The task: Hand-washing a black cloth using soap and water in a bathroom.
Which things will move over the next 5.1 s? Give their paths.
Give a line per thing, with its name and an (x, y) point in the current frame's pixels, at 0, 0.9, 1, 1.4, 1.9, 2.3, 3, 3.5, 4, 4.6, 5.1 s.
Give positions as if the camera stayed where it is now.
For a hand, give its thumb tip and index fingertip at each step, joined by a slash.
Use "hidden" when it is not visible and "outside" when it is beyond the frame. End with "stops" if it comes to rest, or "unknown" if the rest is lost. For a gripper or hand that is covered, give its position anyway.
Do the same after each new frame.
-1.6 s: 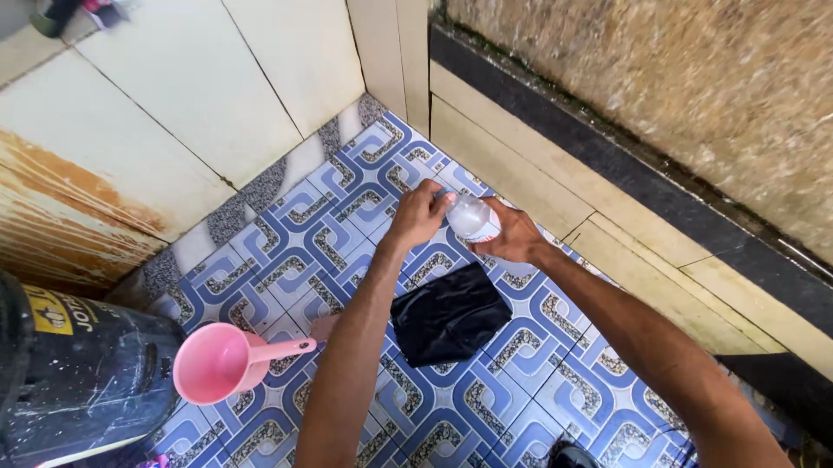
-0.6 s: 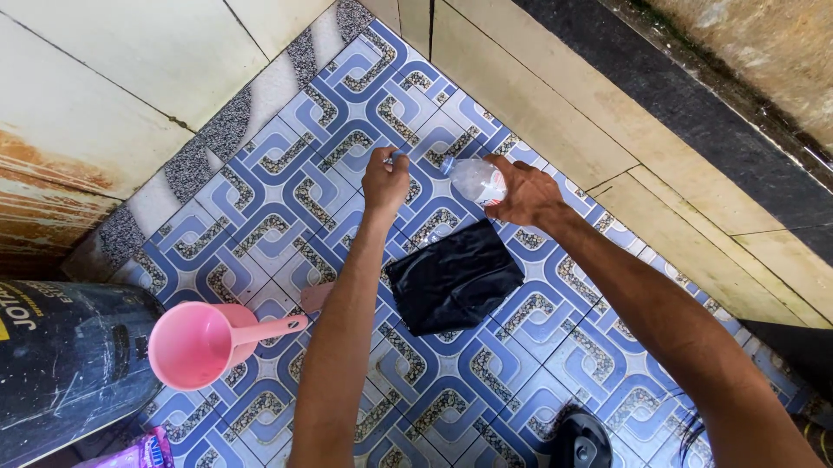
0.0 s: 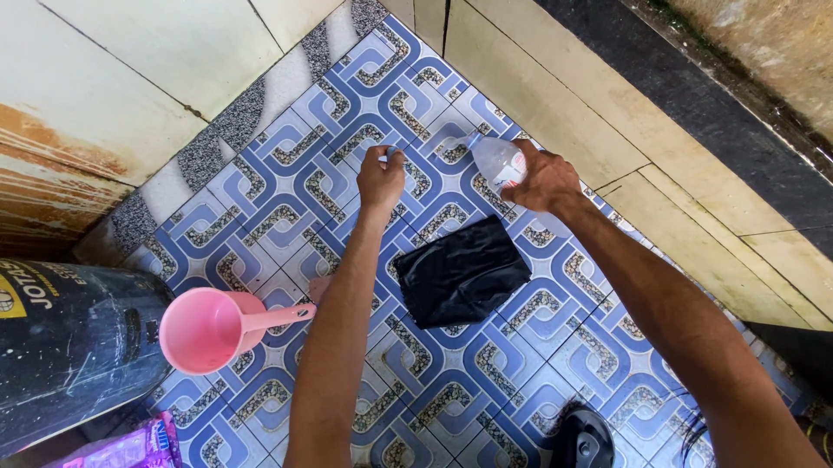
clear plastic bottle: (498, 161) (458, 172) (454, 178) (433, 196) (481, 190) (540, 171) (504, 171) (427, 207) (345, 268) (225, 239) (213, 257)
blue bottle cap: (391, 153) (414, 155) (405, 166) (381, 201) (409, 160) (453, 148) (468, 153) (373, 229) (249, 300) (162, 251) (157, 259)
left hand: (399, 152)/(393, 151) (417, 168)/(410, 160) (412, 177)/(403, 169) (383, 184)/(366, 223) (420, 160)/(408, 162) (463, 152)/(450, 151) (477, 164)/(466, 160) (385, 226)/(352, 256) (261, 328)/(248, 288) (171, 262)/(147, 246) (166, 263)/(140, 249)
right hand: (503, 200)/(515, 144) (456, 231)/(460, 156) (453, 243)/(451, 166) (451, 262)/(431, 191) (497, 245)/(494, 178) (555, 218)/(563, 159) (511, 227)/(517, 156) (443, 281)/(421, 208) (326, 349)/(296, 280) (199, 289)/(181, 239) (262, 284)/(252, 245)

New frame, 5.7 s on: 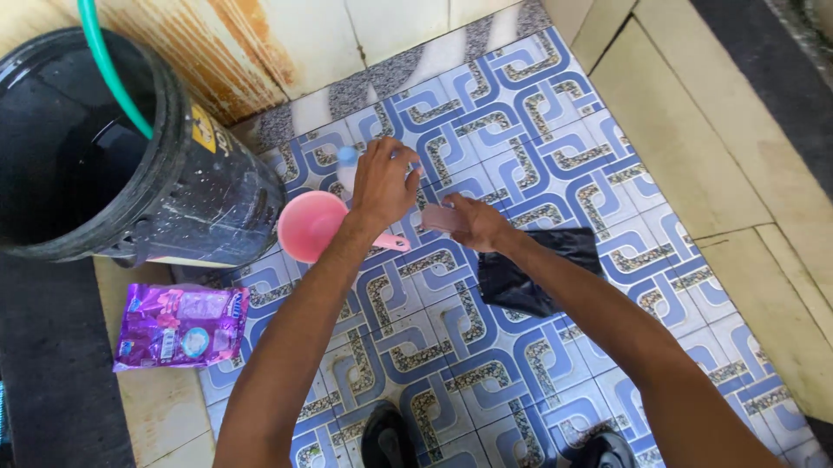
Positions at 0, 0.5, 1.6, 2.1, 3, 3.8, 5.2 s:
pink scrub brush: (444, 218) (587, 211) (522, 201) (530, 195) (602, 230) (671, 245) (642, 144)
left hand: (417, 174)/(416, 161) (569, 225)/(587, 193) (520, 211)/(523, 187) (523, 204)/(527, 180) (595, 242)/(607, 211) (655, 257)/(673, 234) (609, 174)/(644, 137)
right hand: (455, 238)/(445, 201) (604, 237)/(611, 200) (543, 206)/(532, 193) (549, 204)/(537, 188) (626, 246)/(622, 233) (677, 265)/(682, 245) (642, 174)/(643, 149)

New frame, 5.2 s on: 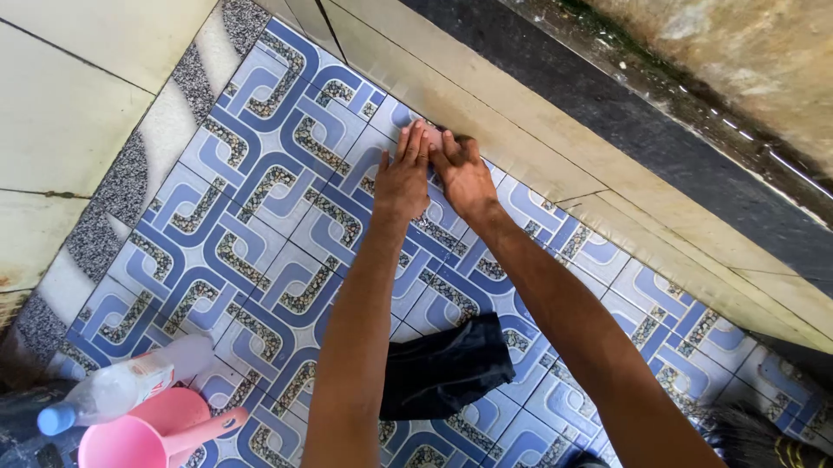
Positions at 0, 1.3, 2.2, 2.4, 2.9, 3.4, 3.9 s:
pink scrub brush: (431, 135) (478, 178) (396, 256) (398, 271) (569, 243) (631, 265) (628, 284)
left hand: (416, 190)/(424, 132) (463, 216)/(471, 174) (408, 300)/(398, 255) (411, 310)/(401, 267) (543, 296)/(557, 239) (560, 286)/(582, 245) (437, 332)/(423, 323)
right hand: (448, 172)/(431, 146) (487, 205)/(479, 187) (421, 274)/(403, 250) (424, 292)/(406, 267) (570, 271)/(565, 246) (621, 285)/(622, 262) (483, 336)/(481, 313)

